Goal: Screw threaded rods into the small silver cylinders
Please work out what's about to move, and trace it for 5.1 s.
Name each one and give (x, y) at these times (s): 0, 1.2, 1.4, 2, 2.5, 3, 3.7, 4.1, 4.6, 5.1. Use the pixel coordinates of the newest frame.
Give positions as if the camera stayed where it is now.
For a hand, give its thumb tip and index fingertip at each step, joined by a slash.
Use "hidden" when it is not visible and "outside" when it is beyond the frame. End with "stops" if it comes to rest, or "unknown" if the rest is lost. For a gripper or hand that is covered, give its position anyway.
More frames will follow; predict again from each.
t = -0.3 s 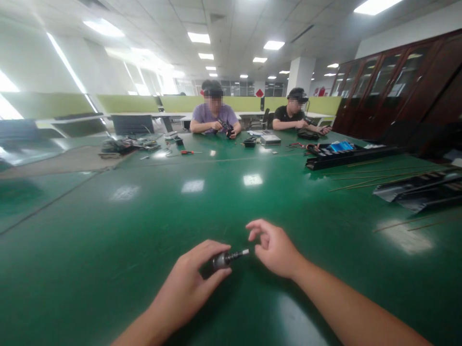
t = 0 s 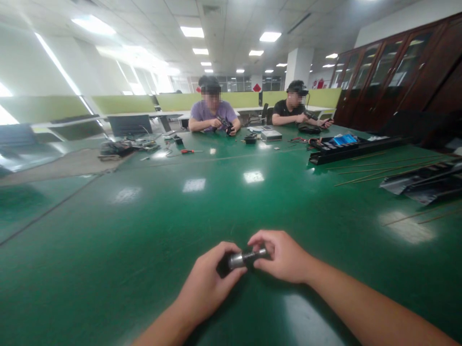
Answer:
right hand: (258, 265)/(249, 249) (254, 266)/(247, 257) (252, 266)/(248, 260) (254, 264)/(251, 262) (256, 265)/(254, 263) (256, 265)/(255, 262) (256, 266)/(257, 262) stops

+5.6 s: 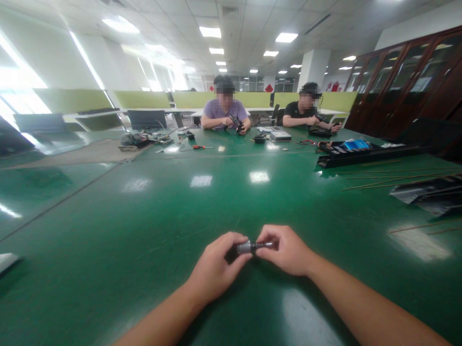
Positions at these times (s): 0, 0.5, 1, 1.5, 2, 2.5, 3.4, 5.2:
small silver cylinder with threaded rod: (245, 247) (246, 247) (245, 246) (243, 245) (242, 243) (240, 241) (232, 231) hidden
left hand: (247, 255)/(247, 244) (246, 256)/(247, 244) (246, 253)/(246, 242) (244, 252)/(244, 240) (243, 250)/(243, 238) (242, 248)/(241, 237) (236, 237)/(232, 229) (208, 270)/(209, 242)
right hand: (259, 253)/(260, 250) (259, 253)/(260, 250) (261, 251)/(261, 249) (260, 249)/(261, 245) (260, 247)/(262, 244) (262, 244)/(264, 242) (263, 244)/(266, 241) (261, 264)/(255, 253)

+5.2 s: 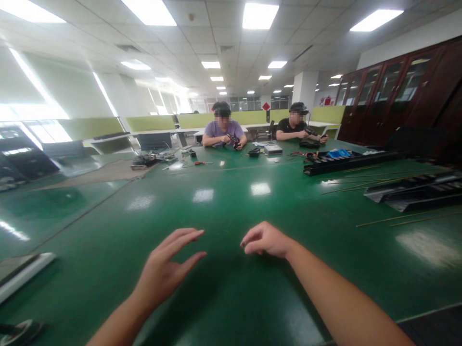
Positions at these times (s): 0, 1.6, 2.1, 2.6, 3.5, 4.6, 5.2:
right hand: (243, 252)/(240, 246) (246, 265)/(234, 248) (245, 266)/(234, 248) (246, 245)/(242, 234) (251, 249)/(242, 233) (248, 250)/(241, 243) (246, 248)/(240, 243)

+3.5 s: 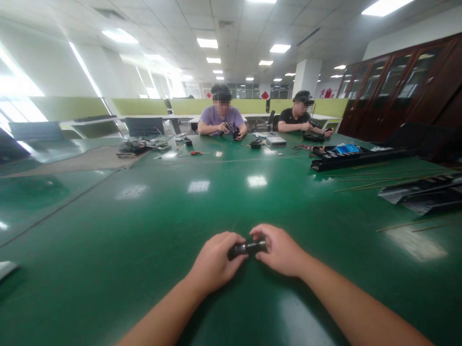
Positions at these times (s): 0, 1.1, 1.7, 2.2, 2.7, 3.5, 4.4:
right hand: (261, 255)/(251, 236) (258, 256)/(250, 248) (256, 255)/(248, 248) (254, 253)/(248, 250) (253, 250)/(247, 247) stops

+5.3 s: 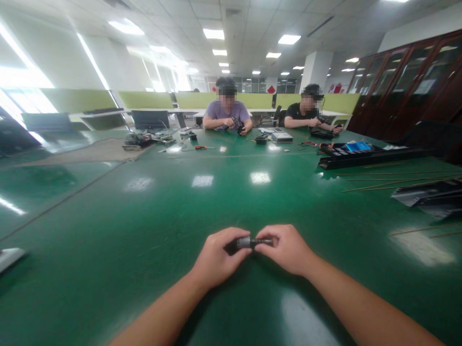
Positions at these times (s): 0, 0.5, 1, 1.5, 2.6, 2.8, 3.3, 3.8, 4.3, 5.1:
right hand: (258, 247)/(256, 245) (258, 247)/(256, 245) (259, 246)/(257, 245) (260, 246)/(257, 244) (260, 245)/(258, 242) (260, 245)/(258, 242) (260, 245)/(259, 242) (260, 242)/(259, 241) (261, 242)/(260, 240) (265, 240)/(262, 238)

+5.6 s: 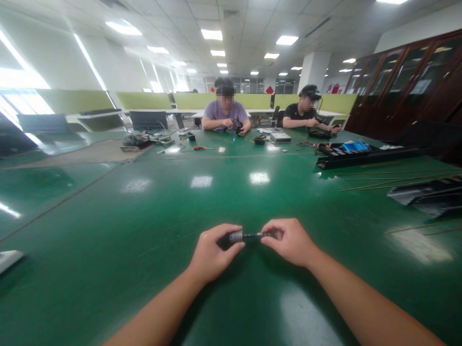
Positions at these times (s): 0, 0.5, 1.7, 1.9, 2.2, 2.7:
small silver cylinder with threaded rod: (239, 236) (238, 236) (135, 229) hidden hidden hidden
left hand: (242, 243)/(242, 231) (242, 243)/(242, 230) (149, 233)/(141, 225) unknown
right hand: (264, 240)/(262, 237) (264, 240)/(263, 238) (264, 234)/(262, 231) (261, 237)/(259, 234) (259, 239)/(257, 235) (256, 231)/(255, 235)

